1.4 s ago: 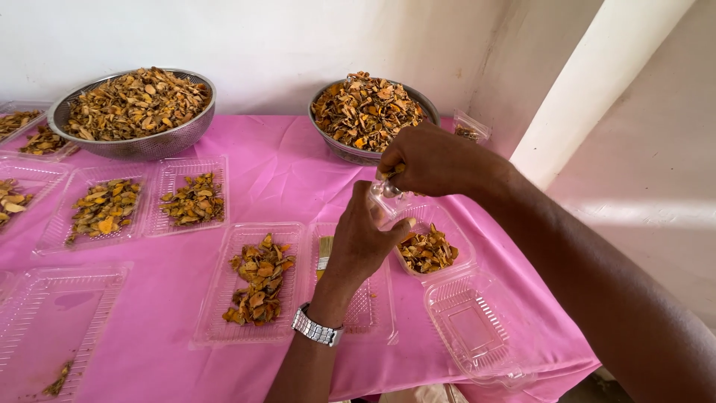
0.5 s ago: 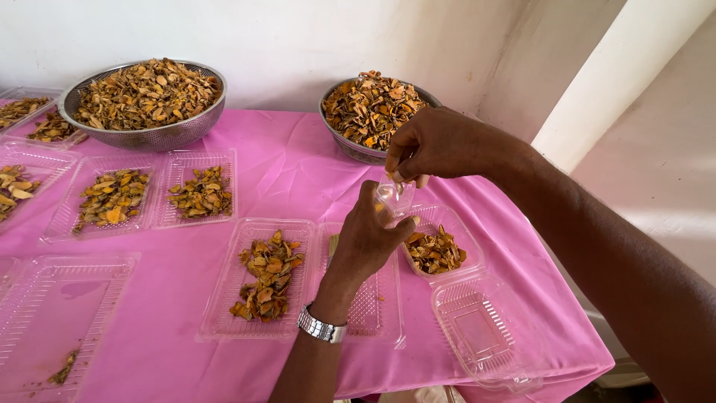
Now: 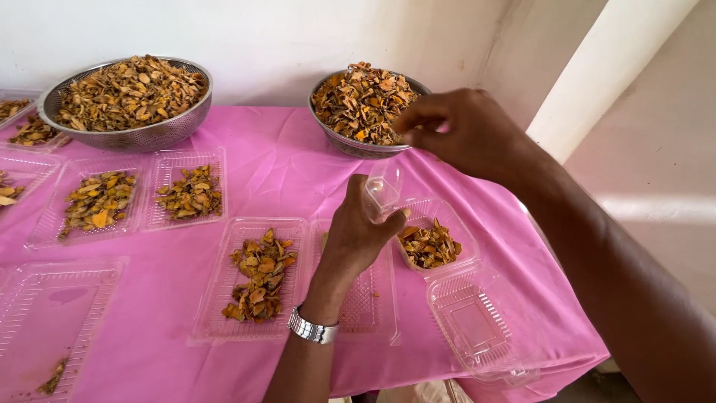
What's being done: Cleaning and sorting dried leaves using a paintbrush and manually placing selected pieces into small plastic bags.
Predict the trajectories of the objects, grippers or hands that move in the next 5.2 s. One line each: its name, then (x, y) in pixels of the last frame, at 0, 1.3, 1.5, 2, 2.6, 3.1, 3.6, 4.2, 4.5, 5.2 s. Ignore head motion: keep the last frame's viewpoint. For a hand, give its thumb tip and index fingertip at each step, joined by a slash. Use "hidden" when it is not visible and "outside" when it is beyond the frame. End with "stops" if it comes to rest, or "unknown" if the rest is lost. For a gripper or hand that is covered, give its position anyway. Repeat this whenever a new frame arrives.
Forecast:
pinch of dried leaf pieces: hidden (431, 231) (443, 224) (442, 159) (419, 183) (399, 188) hidden hidden hidden hidden
pinch of dried leaf pieces: hidden hidden hidden hidden hidden hidden hidden (440, 248) (447, 233) (431, 159)
left hand: (407, 217)/(376, 178) (410, 213)/(377, 178) (414, 213)/(379, 177) (411, 219)/(383, 183) (408, 223)/(386, 192) (407, 226)/(390, 195) (411, 220)/(386, 185) (412, 215)/(383, 183) (412, 216)/(383, 185) (412, 224)/(389, 192)
right hand: (409, 152)/(396, 141) (434, 228)/(420, 216) (437, 220)/(428, 205) (434, 154)/(428, 132) (408, 186)/(395, 175) (404, 184)/(398, 188) (447, 249)/(435, 215) (444, 266)/(431, 248) (446, 241)/(432, 228) (408, 170)/(408, 143)

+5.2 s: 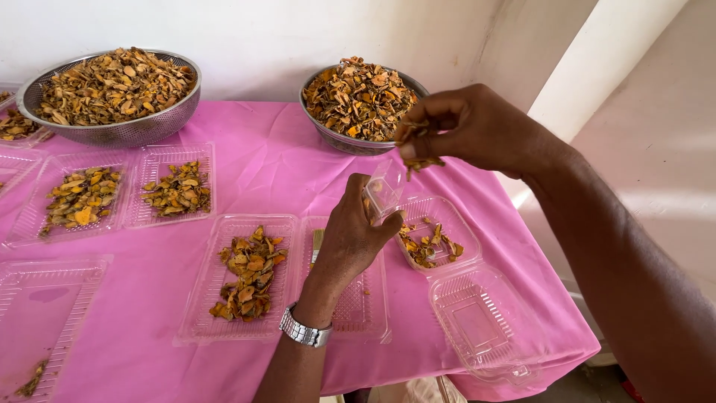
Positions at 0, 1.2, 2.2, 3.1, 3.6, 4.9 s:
clear hinged clamshell container: (455, 273) (455, 273) (455, 273) (455, 275) (439, 278) (430, 278)
pinch of dried leaf pieces: (418, 154) (390, 166) hidden hidden hidden hidden
pinch of dried leaf pieces: hidden hidden hidden hidden (411, 245) (444, 208)
left hand: (400, 221)/(377, 189) (400, 220)/(379, 199) (405, 208)/(380, 178) stops
right hand: (395, 166)/(395, 138) (392, 181)/(379, 177) (431, 265)/(420, 218) (430, 265)/(410, 225) (413, 264)/(396, 235) (430, 210)/(425, 199)

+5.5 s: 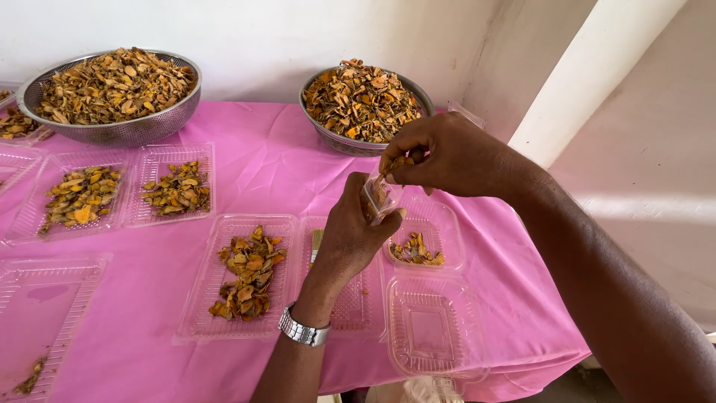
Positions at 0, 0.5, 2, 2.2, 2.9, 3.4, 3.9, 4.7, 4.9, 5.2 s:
pinch of dried leaf pieces: (401, 163) (391, 188) hidden hidden hidden hidden hidden hidden hidden hidden
pinch of dried leaf pieces: hidden hidden (402, 247) (403, 247) (440, 199) (400, 164) (393, 182) hidden hidden hidden
right hand: (393, 176)/(383, 169) (401, 185)/(386, 189) (397, 265)/(388, 249) (398, 263)/(391, 251) (429, 189)/(423, 180) (393, 149)/(391, 134) (402, 178)/(389, 179) (435, 255)/(432, 232) (424, 269)/(421, 247) (417, 274)/(410, 251)

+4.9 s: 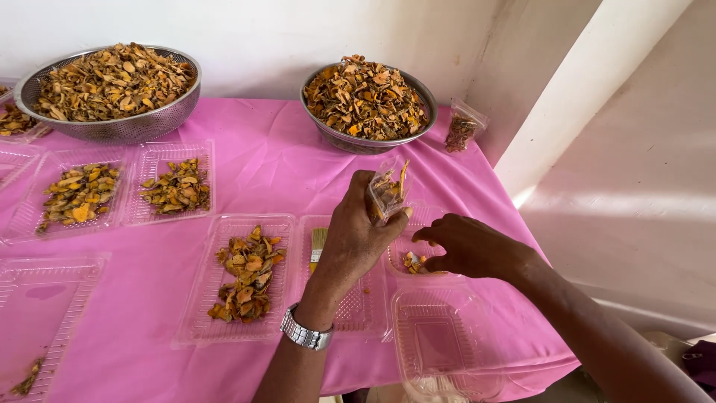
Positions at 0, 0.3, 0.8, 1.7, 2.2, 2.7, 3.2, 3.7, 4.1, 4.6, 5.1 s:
pinch of dried leaf pieces: hidden hidden (415, 263) (422, 170) (400, 183) hidden hidden hidden hidden hidden hidden
pinch of dried leaf pieces: hidden hidden hidden hidden hidden hidden (436, 267) (439, 261) (449, 210) (405, 180) (402, 185)
right hand: (426, 270)/(423, 247) (419, 275)/(412, 252) (419, 269)/(415, 261) (423, 176)/(426, 170) (411, 173)/(400, 173) (444, 263)/(444, 248) (441, 275)/(438, 267) (443, 268)/(438, 264) (446, 209)/(444, 198) (406, 175)/(405, 164) (441, 182)/(434, 172)

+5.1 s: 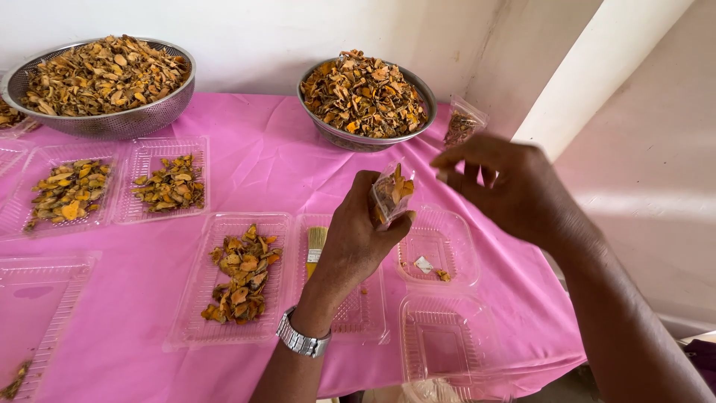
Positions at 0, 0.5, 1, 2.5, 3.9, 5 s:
small clear zip bag: (392, 196) (394, 200) (394, 199) (396, 199) (398, 200) (395, 237)
left hand: (409, 217)/(389, 199) (412, 220)/(391, 190) (411, 218)/(390, 190) (414, 221)/(394, 191) (415, 222)/(395, 194) (429, 227)/(423, 220)
right hand: (441, 180)/(433, 170) (448, 283)/(460, 277) (445, 265)/(454, 268) (424, 260)/(429, 260) (446, 220)/(446, 206) (425, 208)/(414, 205)

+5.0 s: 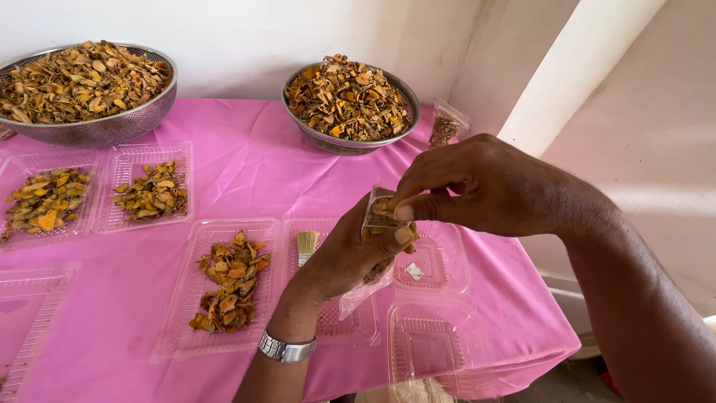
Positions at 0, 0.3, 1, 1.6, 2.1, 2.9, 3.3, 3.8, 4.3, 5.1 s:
small clear zip bag: (378, 241) (373, 250) (389, 238) (386, 230) (383, 232) (372, 228) (378, 235) (400, 207) (410, 199) (440, 172)
left hand: (411, 231)/(406, 223) (402, 229)/(406, 226) (398, 234)/(424, 207) (376, 201)/(400, 185) (379, 198)/(401, 192) (360, 182)/(380, 186) (384, 198)/(386, 198) (369, 193)/(374, 195) (360, 187)/(364, 205) (383, 201)/(388, 192)
right hand: (406, 211)/(396, 209) (397, 241)/(388, 245) (419, 225)/(403, 222) (406, 202)/(401, 188) (412, 215)/(400, 207) (397, 218)/(398, 170) (396, 208)/(400, 208) (436, 181)/(435, 179) (450, 180)/(454, 181) (490, 150)/(487, 165)

